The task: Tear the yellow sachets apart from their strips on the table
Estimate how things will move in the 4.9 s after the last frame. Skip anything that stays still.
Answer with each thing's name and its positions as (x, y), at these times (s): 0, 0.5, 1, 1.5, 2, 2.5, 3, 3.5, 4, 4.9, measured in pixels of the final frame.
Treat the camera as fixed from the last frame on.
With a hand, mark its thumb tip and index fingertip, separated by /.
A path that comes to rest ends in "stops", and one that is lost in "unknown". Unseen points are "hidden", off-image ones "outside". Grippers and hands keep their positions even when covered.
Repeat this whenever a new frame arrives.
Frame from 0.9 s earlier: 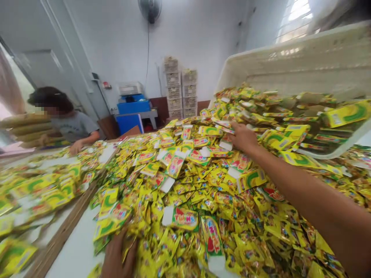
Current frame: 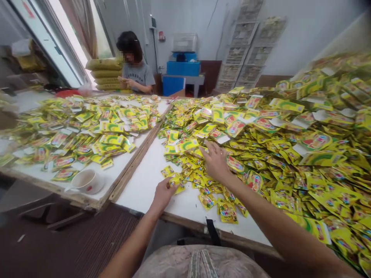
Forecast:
yellow-green carton: hidden (171, 155) (174, 173) (188, 179) (188, 182) (186, 175) (185, 177) (193, 188) (192, 187) hidden
small yellow sachet: hidden hidden hidden (205, 176) (198, 176) (200, 174) (212, 165) (203, 174) (197, 175) hidden
left hand: (180, 184)/(177, 181) (168, 166)/(169, 162) (169, 160)/(172, 160) (195, 182)/(191, 177) (195, 185)/(193, 181) (196, 175)/(189, 171) (187, 175)/(183, 170) (196, 183)/(192, 178) (195, 178)/(191, 176) unknown
right hand: (207, 161)/(199, 150) (195, 184)/(196, 183) (201, 182)/(197, 176) (205, 176)/(206, 173) (198, 177)/(197, 174) (200, 176)/(202, 180) (209, 166)/(208, 168) (200, 175)/(205, 177) (201, 175)/(200, 175) (227, 163)/(235, 154)

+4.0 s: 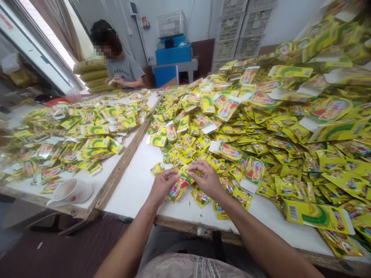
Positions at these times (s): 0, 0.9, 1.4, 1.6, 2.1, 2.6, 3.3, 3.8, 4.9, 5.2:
yellow-green carton: (228, 151) (223, 148) (152, 176) (138, 173) (145, 182) (142, 186) (138, 190) (141, 191) (148, 189) (149, 190)
small green sachet: hidden hidden (164, 159) (163, 152) (151, 167) (147, 166) (140, 175) hidden hidden hidden
right hand: (190, 170)/(189, 170) (221, 153)/(230, 141) (159, 166)/(159, 162) (168, 160)/(164, 162) (153, 163)/(159, 161) (148, 164)/(157, 165) (157, 172)/(153, 167) (152, 169)/(150, 168) (151, 164)/(161, 166) (149, 173)/(161, 173)

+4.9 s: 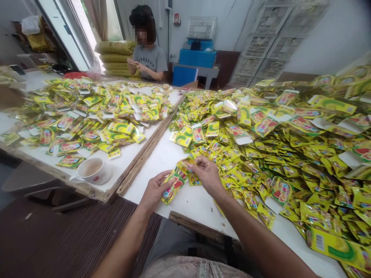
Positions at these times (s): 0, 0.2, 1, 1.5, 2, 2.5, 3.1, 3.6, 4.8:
yellow-green carton: (173, 186) (174, 187) (174, 190) (175, 190) (177, 190) (146, 145) (135, 139) stops
yellow-green carton: (183, 137) (183, 137) (183, 137) (183, 137) (183, 137) (183, 137) (177, 132) (167, 144) (175, 165)
small yellow sachet: hidden hidden (193, 181) (187, 174) hidden hidden hidden hidden hidden
small green sachet: hidden hidden hidden hidden hidden hidden (192, 153) (201, 169) (199, 160)
left hand: (176, 180)/(175, 172) (176, 181)/(175, 172) (179, 186)/(179, 176) (180, 184)/(179, 176) (182, 183)/(180, 175) (155, 143)/(150, 138) (176, 133)/(169, 128) (171, 147)/(168, 141) (177, 168)/(177, 165)
right hand: (189, 163)/(196, 166) (185, 171)/(194, 174) (193, 178)/(193, 179) (187, 173)/(189, 165) (184, 178)/(185, 169) (189, 157)/(187, 152) (196, 154)/(192, 155) (206, 169)/(209, 175) (199, 161)/(206, 168)

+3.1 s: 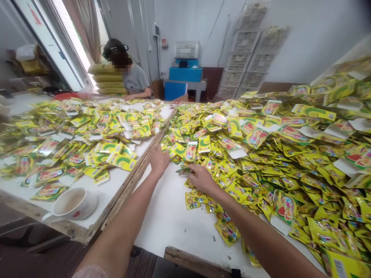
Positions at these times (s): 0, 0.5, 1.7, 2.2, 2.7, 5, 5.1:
yellow-green carton: (169, 149) (159, 163) (168, 187) (172, 214) (175, 210) (156, 197) (147, 193)
small green sachet: (185, 171) (196, 190) (193, 181) (184, 199) hidden hidden hidden
left hand: (167, 151)/(160, 145) (163, 166)/(159, 160) (170, 192)/(170, 187) (177, 210)/(177, 198) (181, 206)/(178, 194) (169, 202)/(169, 195) unknown
right hand: (189, 172)/(185, 173) (201, 189)/(205, 196) (192, 181)/(201, 189) (187, 198)/(189, 199) (199, 186)/(197, 181) (185, 193)/(183, 182) (190, 186)/(185, 177)

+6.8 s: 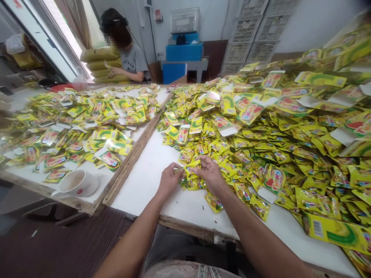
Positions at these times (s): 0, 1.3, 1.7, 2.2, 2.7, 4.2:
yellow-green carton: (183, 134) (178, 131) (173, 148) (177, 158) (185, 164) (178, 188)
small yellow sachet: (193, 166) (201, 161) (210, 157) (217, 153) (216, 154) (188, 174)
left hand: (185, 168)/(180, 171) (186, 141)/(182, 135) (178, 153)/(180, 147) (167, 146)/(168, 143) (188, 161)/(186, 156) (183, 177)/(181, 175)
right hand: (190, 169)/(195, 161) (196, 163)/(194, 161) (203, 157)/(202, 157) (210, 152)/(209, 151) (212, 154)/(207, 152) (188, 175)/(183, 177)

